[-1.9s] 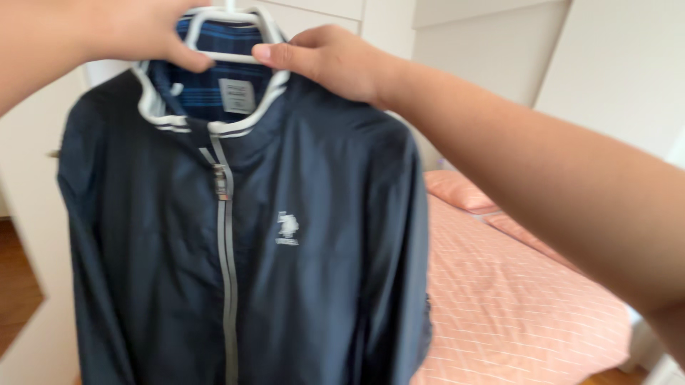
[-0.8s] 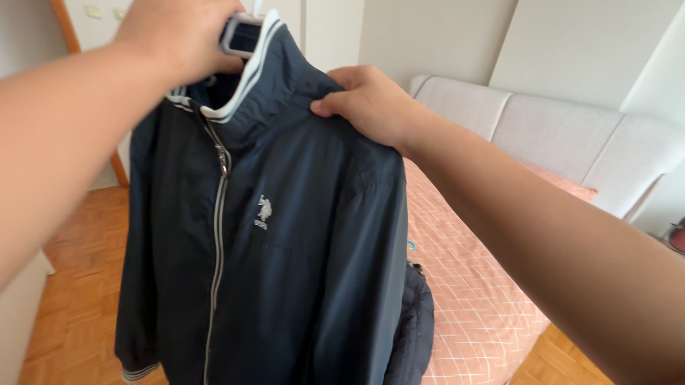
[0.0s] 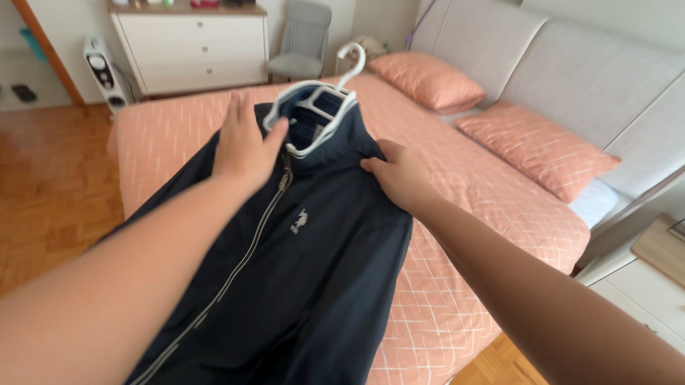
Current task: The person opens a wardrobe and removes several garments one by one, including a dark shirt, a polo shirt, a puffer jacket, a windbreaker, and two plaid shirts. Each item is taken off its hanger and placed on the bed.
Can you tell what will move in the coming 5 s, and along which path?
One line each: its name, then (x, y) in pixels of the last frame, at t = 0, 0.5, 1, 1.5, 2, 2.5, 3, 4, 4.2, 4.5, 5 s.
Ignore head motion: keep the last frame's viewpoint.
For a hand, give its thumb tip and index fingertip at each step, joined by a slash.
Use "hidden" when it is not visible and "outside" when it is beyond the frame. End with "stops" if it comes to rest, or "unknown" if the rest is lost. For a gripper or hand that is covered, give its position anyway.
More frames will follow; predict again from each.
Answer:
navy windbreaker on a white hanger: (262, 267) (271, 259) (255, 275) (255, 276) (255, 276) (269, 266) (272, 288) (239, 284) (183, 277) (25, 294) outside
left hand: (285, 125)/(246, 92) (314, 244)/(287, 219) (319, 259)/(288, 237) unknown
right hand: (367, 163)/(368, 156) (396, 197)/(399, 195) (399, 214)/(403, 189) (373, 237)/(374, 217) (387, 226)/(392, 217) (408, 207)/(414, 213) (364, 222)/(369, 214) (305, 105)/(312, 87) (194, 42)/(205, 20) outside unknown

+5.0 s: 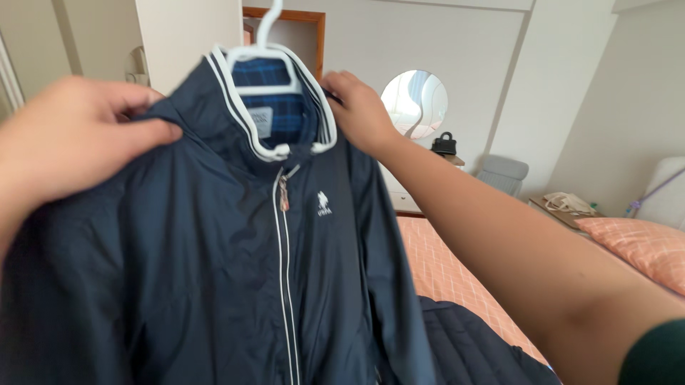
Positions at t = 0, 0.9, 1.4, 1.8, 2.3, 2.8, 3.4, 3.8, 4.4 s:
navy windbreaker on a white hanger: (246, 273) (184, 270) (306, 313) (396, 323) (438, 324) (443, 332) (430, 337) (447, 353) (447, 353)
left hand: (174, 130)/(173, 120) (191, 144)/(178, 134) (343, 216)/(329, 210) (476, 263)/(458, 260) (540, 328)/(518, 297) (528, 373)/(517, 338) (527, 380)/(516, 348) (508, 359)/(498, 325) (454, 349)/outside
right hand: (322, 99)/(323, 91) (196, 66)/(228, 111) (318, 189)/(327, 196) (440, 237)/(443, 242) (518, 283)/(525, 292) (549, 317)/(553, 321) (539, 340)/(552, 318) (539, 331)/(553, 314) (502, 325)/(524, 357)

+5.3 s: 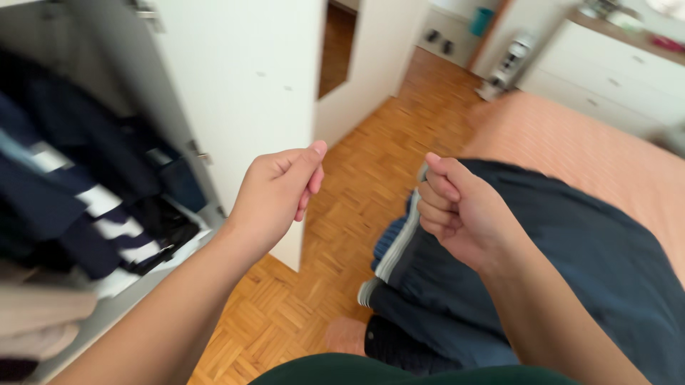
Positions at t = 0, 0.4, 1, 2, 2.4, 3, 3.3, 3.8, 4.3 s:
left hand: (320, 145)/(309, 195) (164, 130)/(192, 180) outside outside unknown
right hand: (435, 157)/(460, 197) (322, 128)/(367, 157) outside/(34, 128) outside unknown

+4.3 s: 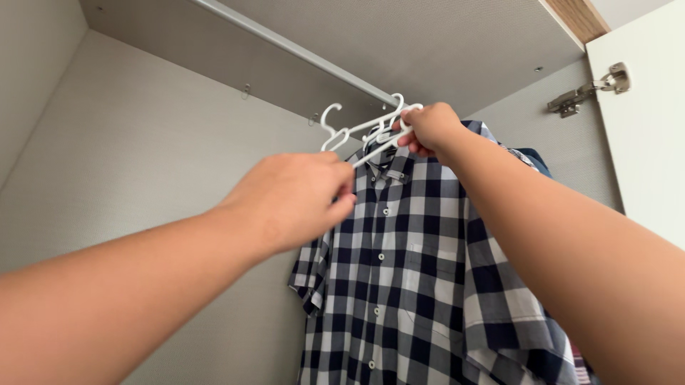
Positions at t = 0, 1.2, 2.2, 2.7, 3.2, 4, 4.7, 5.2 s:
empty white plastic hanger: (348, 144) (322, 344) outside outside outside outside hidden hidden
navy and white checked shirt on a hanger: (407, 289) (407, 289) (407, 289) (407, 289) (407, 289) (407, 289) (407, 289) (405, 254)
left hand: (346, 200)/(333, 199) (262, 381)/(290, 283) outside outside outside (404, 335)/(377, 368) (419, 182)/(394, 190) (367, 168)/(342, 180)
right hand: (406, 111)/(395, 127) outside/(471, 318) outside outside outside (411, 302)/(443, 323) (459, 96)/(467, 69) (434, 113)/(453, 105)

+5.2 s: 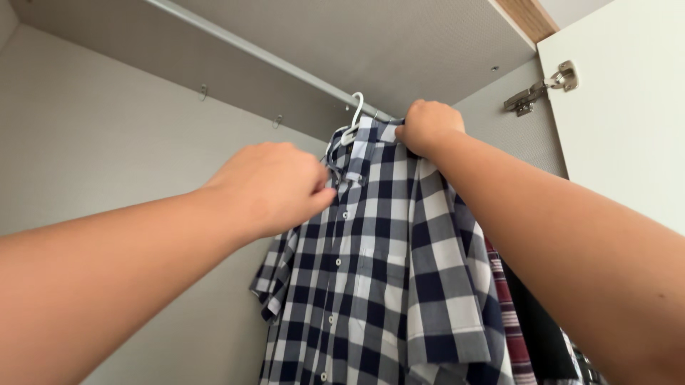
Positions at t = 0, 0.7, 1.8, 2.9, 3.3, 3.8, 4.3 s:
navy and white checked shirt on a hanger: (369, 278) (358, 271) outside hidden hidden hidden hidden
left hand: (325, 193)/(302, 205) (263, 189)/(248, 197) (396, 204)/(384, 203) unknown
right hand: (402, 132)/(421, 124) (418, 115)/(420, 121) outside unknown

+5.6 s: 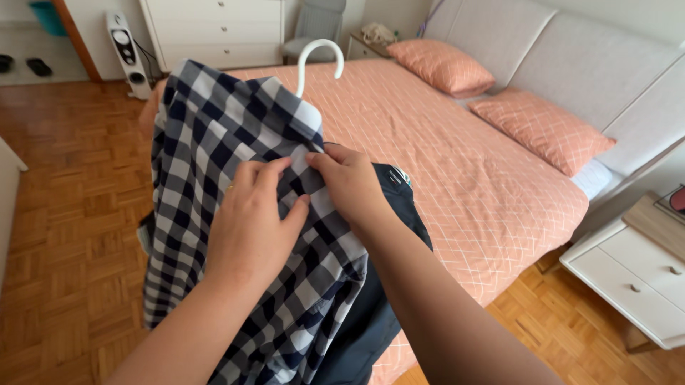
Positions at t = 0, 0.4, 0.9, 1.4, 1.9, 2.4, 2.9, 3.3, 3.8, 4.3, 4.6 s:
navy and white checked shirt on a hanger: (252, 241) (305, 219) (332, 229) (333, 235) (322, 227) (322, 227) (322, 227) (322, 227) (322, 227) hidden hidden
left hand: (305, 201)/(285, 163) (346, 218)/(336, 175) (376, 246)/(367, 213) (372, 263)/(363, 227) (369, 259)/(354, 225) (357, 219)/(353, 235) (236, 298)/(253, 325) outside unknown
right hand: (313, 156)/(304, 158) (369, 166)/(363, 170) (404, 189)/(406, 198) (406, 211)/(403, 188) (403, 208)/(403, 188) (386, 186)/(400, 208) (315, 251)/(347, 267) (166, 358)/(221, 371) outside unknown

